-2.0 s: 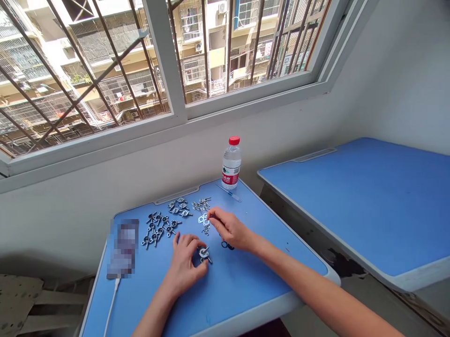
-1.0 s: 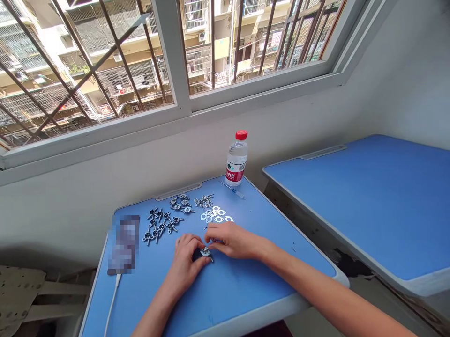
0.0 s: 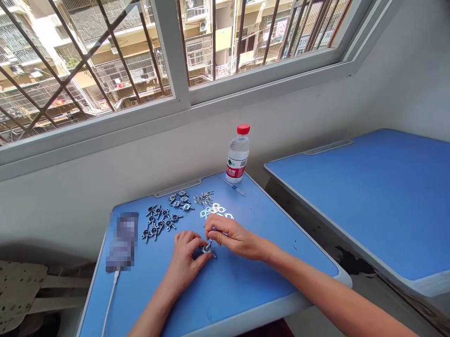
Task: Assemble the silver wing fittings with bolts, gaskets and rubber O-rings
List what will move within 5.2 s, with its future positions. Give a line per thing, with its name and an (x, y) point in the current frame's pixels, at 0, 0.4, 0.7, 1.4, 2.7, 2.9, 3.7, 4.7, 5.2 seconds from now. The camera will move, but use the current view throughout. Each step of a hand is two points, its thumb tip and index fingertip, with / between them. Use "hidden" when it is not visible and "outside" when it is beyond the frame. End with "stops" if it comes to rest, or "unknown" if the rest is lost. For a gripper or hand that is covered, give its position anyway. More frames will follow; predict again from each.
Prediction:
thin metal screwdriver: (217, 232) (215, 232) (216, 235) (217, 233) (210, 237) (210, 237) stops
right hand: (207, 231)/(213, 243) (209, 234)/(214, 245) (205, 237)/(200, 242) (207, 235)/(195, 234) (207, 232)/(206, 238) (208, 231)/(205, 237) (203, 237)/(196, 239) (202, 234)/(194, 236) (201, 230)/(199, 237)

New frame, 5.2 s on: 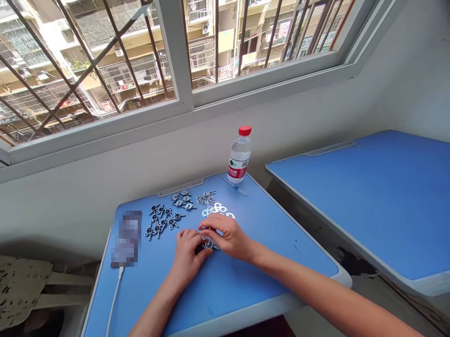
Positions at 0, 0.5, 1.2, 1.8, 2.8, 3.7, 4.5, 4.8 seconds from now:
right hand: (203, 228)/(202, 235) (211, 225)/(209, 229) (211, 229)/(205, 233) (210, 226)/(209, 234) (207, 230)/(201, 231) (204, 230)/(203, 238) (212, 224)/(211, 227) (212, 227)/(211, 232)

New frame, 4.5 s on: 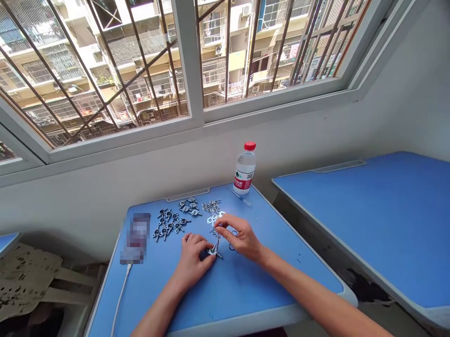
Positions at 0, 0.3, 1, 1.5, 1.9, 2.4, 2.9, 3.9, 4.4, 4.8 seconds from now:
silver wing fitting: (213, 252) (213, 252) (214, 252) (213, 254) (198, 238) (172, 198) (174, 203) stops
thin metal screwdriver: (218, 242) (217, 242) (216, 241) (216, 238) (221, 226) (226, 228) (228, 226) (225, 229) (223, 232) (222, 231)
left hand: (213, 254)/(215, 251) (212, 255)/(215, 251) (215, 254)/(215, 252) (217, 254)/(214, 252) (199, 239)/(198, 241) (174, 197)/(172, 196) (175, 202)/(174, 204) (169, 214)/(173, 210) (184, 230)/(185, 220) (181, 234)/(181, 221)
right hand: (217, 227)/(215, 230) (216, 231)/(215, 235) (212, 235)/(212, 242) (218, 221)/(218, 225) (222, 211)/(221, 214) (227, 212)/(224, 217) (229, 212)/(226, 217) (225, 215)/(224, 219) (224, 218)/(222, 220) (223, 219)/(222, 221)

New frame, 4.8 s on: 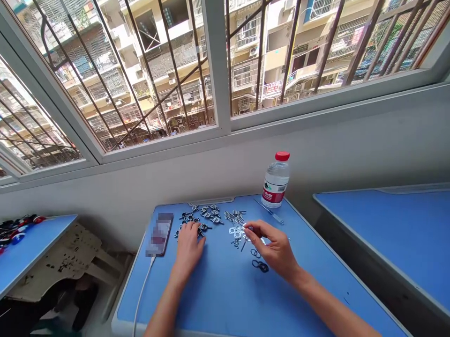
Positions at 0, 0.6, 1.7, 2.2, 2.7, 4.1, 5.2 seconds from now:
silver wing fitting: (200, 233) (202, 240) (219, 255) (230, 261) stops
thin metal screwdriver: (244, 242) (243, 243) (250, 235) hidden hidden hidden hidden
left hand: (201, 237)/(202, 225) (202, 243)/(203, 236) (213, 256)/(223, 251) (224, 262)/(234, 259) (224, 261)/(233, 255) (224, 252)/(228, 250) (223, 252)/(228, 251)
right hand: (246, 230)/(244, 232) (246, 231)/(244, 232) (252, 222)/(251, 226) (267, 210)/(260, 210) (262, 241)/(260, 243) (250, 235)/(238, 230) (244, 221)/(243, 222)

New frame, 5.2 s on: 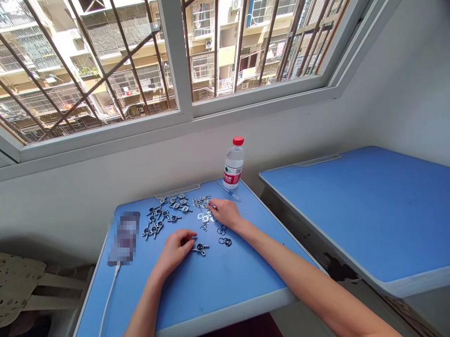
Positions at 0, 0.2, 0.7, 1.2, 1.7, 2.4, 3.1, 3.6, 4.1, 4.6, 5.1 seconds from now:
flat silver gasket: (211, 208) (211, 207) (201, 244) stops
left hand: (194, 240)/(198, 238) (193, 239)/(197, 237) (196, 244)/(200, 241) (197, 252)/(202, 249) (199, 251)/(202, 248) (198, 251)/(200, 250) (184, 228)/(179, 238) (181, 230)/(181, 230) (183, 231)/(184, 233) stops
right hand: (210, 206)/(208, 207) (211, 204)/(209, 207) (206, 238)/(205, 243) (207, 236)/(201, 244) (207, 237)/(200, 241) (207, 243)/(199, 248) (225, 211)/(221, 214) (229, 220)/(224, 221) (225, 233)/(219, 234) (231, 243)/(227, 239) (226, 233)/(227, 234)

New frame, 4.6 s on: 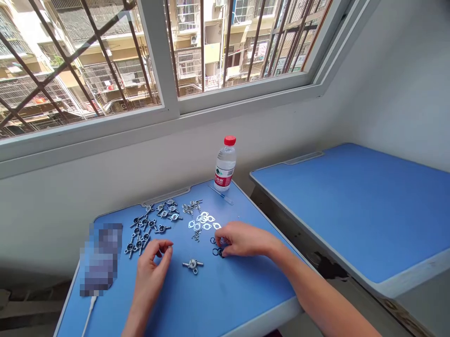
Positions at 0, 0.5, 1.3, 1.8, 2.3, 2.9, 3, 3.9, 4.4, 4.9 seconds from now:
black rubber O-ring: hidden (216, 236) (198, 243) (192, 252) (190, 250) (192, 263) stops
left hand: (171, 246)/(172, 248) (172, 247)/(174, 249) (188, 252)/(191, 251) (190, 251)/(190, 262) (183, 256)/(182, 244) (191, 271)/(191, 261) (190, 270)/(190, 263) (186, 261)/(190, 266) (187, 260)/(190, 266) (189, 270)/(190, 264)
right hand: (225, 253)/(220, 249) (219, 243)/(220, 244) (199, 243)/(203, 248) (196, 250)/(198, 255) (198, 246)/(193, 252) (200, 262)/(199, 268) (200, 262)/(199, 265) (207, 262)/(200, 269) (207, 257)/(201, 265) (208, 252)/(201, 260)

